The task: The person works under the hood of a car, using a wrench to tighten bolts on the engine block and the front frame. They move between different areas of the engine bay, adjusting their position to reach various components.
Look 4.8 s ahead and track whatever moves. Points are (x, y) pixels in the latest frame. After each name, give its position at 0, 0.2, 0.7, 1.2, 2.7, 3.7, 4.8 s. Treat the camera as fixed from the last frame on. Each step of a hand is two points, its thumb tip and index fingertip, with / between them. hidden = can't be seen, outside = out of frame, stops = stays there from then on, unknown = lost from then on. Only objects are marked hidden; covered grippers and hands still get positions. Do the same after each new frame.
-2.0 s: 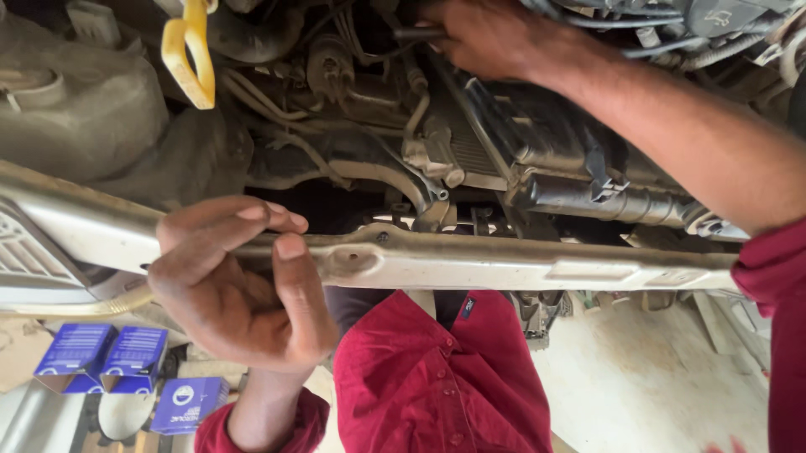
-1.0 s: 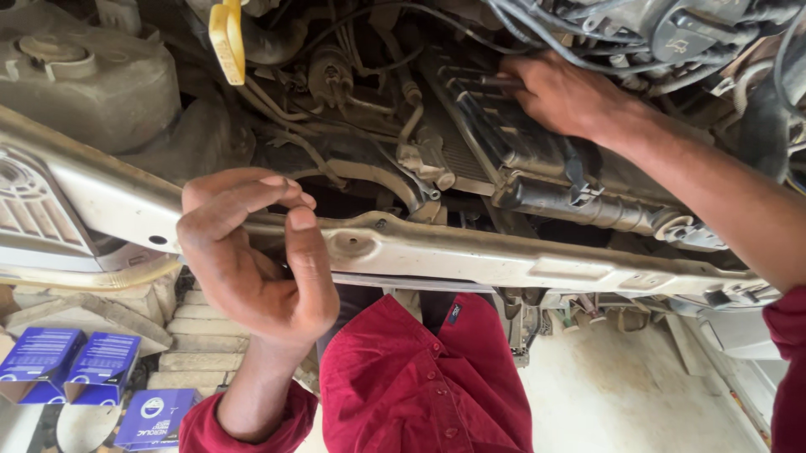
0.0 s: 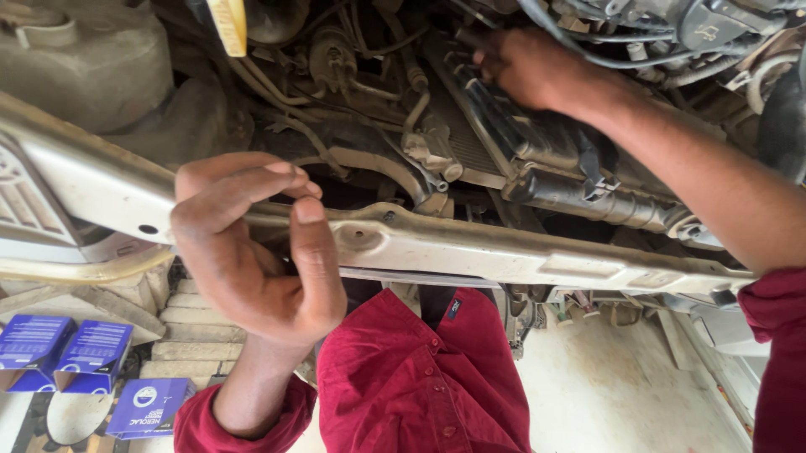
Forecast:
T-handle socket wrench: (476, 38) (487, 31) (494, 42) (503, 58) (477, 42) hidden (469, 36)
left hand: (301, 194)/(266, 182) (307, 197)/(268, 185) (308, 200)/(265, 187) (312, 202)/(266, 186) (308, 205)/(262, 191) (298, 208)/(266, 196) (292, 213)/(251, 198)
right hand: (497, 66)/(490, 63) (487, 46)/(500, 67) (490, 60)/(500, 75) (500, 71)/(496, 61) (480, 57)/(488, 67) (481, 34)/(486, 48) (458, 38)/(467, 56)

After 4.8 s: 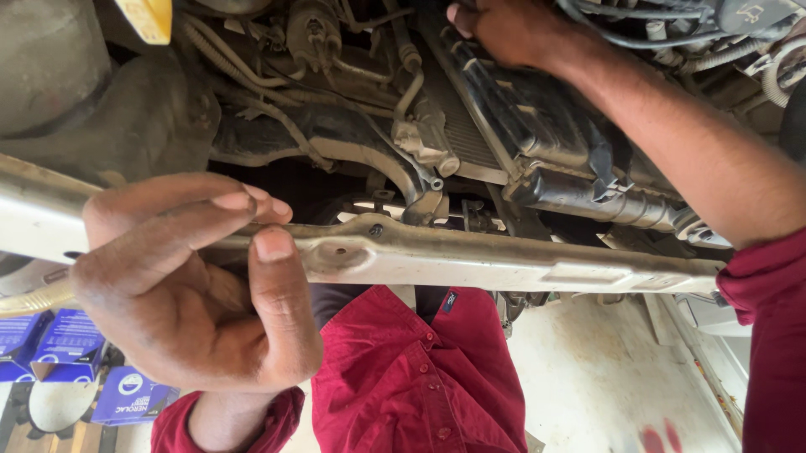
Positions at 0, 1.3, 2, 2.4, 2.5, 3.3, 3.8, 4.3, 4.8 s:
T-handle socket wrench: (466, 5) (696, 252) (706, 369) (729, 392) (736, 391) (708, 439) (685, 428) (749, 408) outside
left hand: (257, 222)/(205, 206) (262, 156)/(248, 119) outside (321, 200)/(264, 188) (366, 203)/(337, 187) (477, 210)/(478, 199) (476, 199)/(487, 197) (446, 214)/(493, 197) (447, 219)/(455, 207)
right hand: (454, 8)/(464, 29) (782, 324)/(729, 338) (707, 406)/(680, 409) (728, 413)/(696, 411) (732, 413)/(699, 411) outside outside/(662, 444) (753, 430)/(721, 422) outside

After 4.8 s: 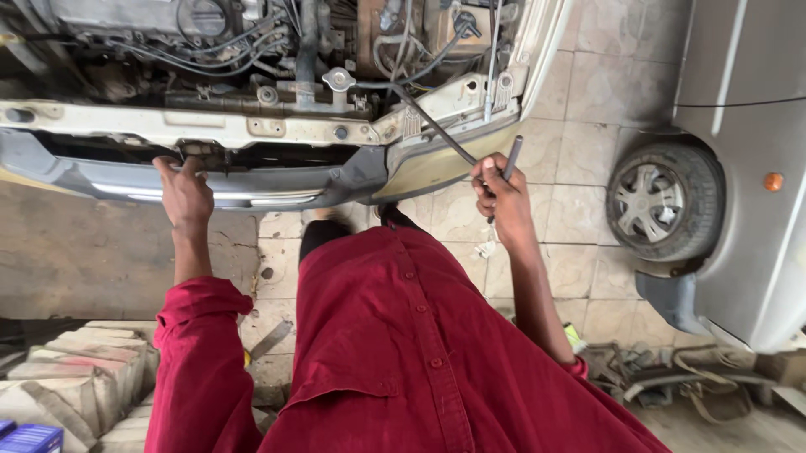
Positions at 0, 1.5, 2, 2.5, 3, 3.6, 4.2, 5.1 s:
T-handle socket wrench: (448, 138) (483, 159) (490, 134) (485, 127) (469, 123) (459, 124) (447, 123) (450, 125)
left hand: (201, 173)/(201, 165) (317, 154)/(301, 134) (414, 148)/(408, 119) (342, 152)/(337, 133) (354, 140)/(345, 129) stops
right hand: (488, 159)/(477, 175) (518, 179)/(511, 184) (527, 131)/(521, 138) (520, 114)/(514, 120) (505, 120)/(503, 123) (491, 122)/(490, 111) (474, 130)/(475, 117) (474, 132)/(474, 120)

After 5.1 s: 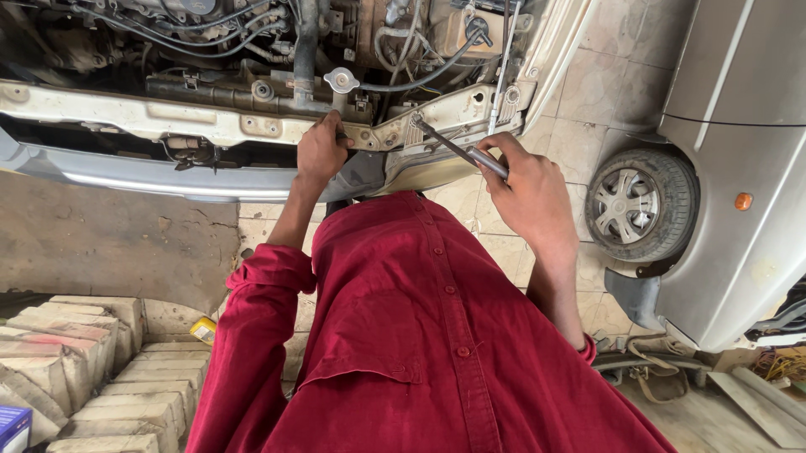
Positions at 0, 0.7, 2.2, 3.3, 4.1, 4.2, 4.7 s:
T-handle socket wrench: (458, 151) (457, 150) (454, 149) (455, 149) (455, 146) (455, 147) (497, 161)
right hand: (483, 161)/(484, 148) (486, 164)/(486, 150) (481, 165)/(485, 152) (476, 161)/(483, 153) (480, 159)/(486, 149) (484, 159)/(485, 148) (560, 166)/(539, 154)

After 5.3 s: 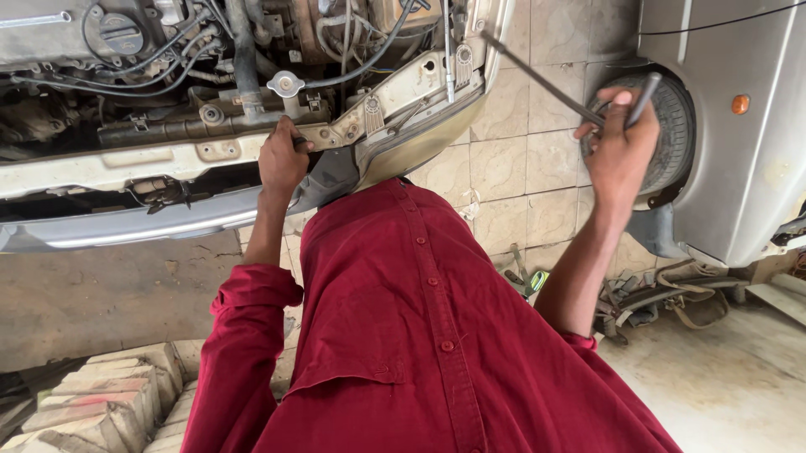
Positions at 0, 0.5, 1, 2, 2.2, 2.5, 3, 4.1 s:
T-handle socket wrench: (559, 94) (556, 77) (556, 69) (561, 57) (548, 67) (559, 65) (426, 196) (224, 227)
left hand: (311, 141)/(293, 135) (312, 141)/(295, 137) (312, 145)/(293, 141) (298, 151)/(287, 135) (302, 147)/(290, 136) (308, 137)/(299, 123) (295, 180)/(295, 165) (137, 189)/(153, 187)
right hand: (623, 92)/(598, 100) (612, 63)/(589, 74) (614, 54)/(596, 67) (603, 64)/(591, 60) (577, 85)/(569, 80) (578, 81)/(570, 72) (397, 197)/(388, 191) (246, 247)/(220, 237)

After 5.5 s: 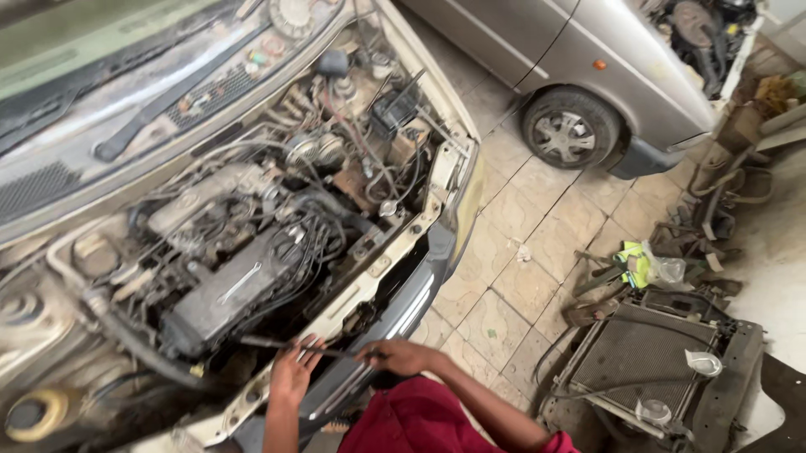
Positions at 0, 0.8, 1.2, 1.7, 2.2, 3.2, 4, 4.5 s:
T-handle socket wrench: (321, 351) (301, 300) (291, 302) (285, 319) (293, 289) (274, 292) (250, 298) (240, 301)
left hand: (299, 336)/(299, 335) (266, 340)/(260, 350) (271, 356)/(266, 357) (291, 358)/(267, 355) (288, 349)/(273, 346) stops
right hand: (370, 365)/(358, 361) (330, 307)/(330, 315) (320, 304)/(320, 310) (315, 319)/(305, 319) (310, 290)/(311, 285) (291, 284)/(286, 284) (280, 283)/(267, 285) (269, 290)/(257, 292)

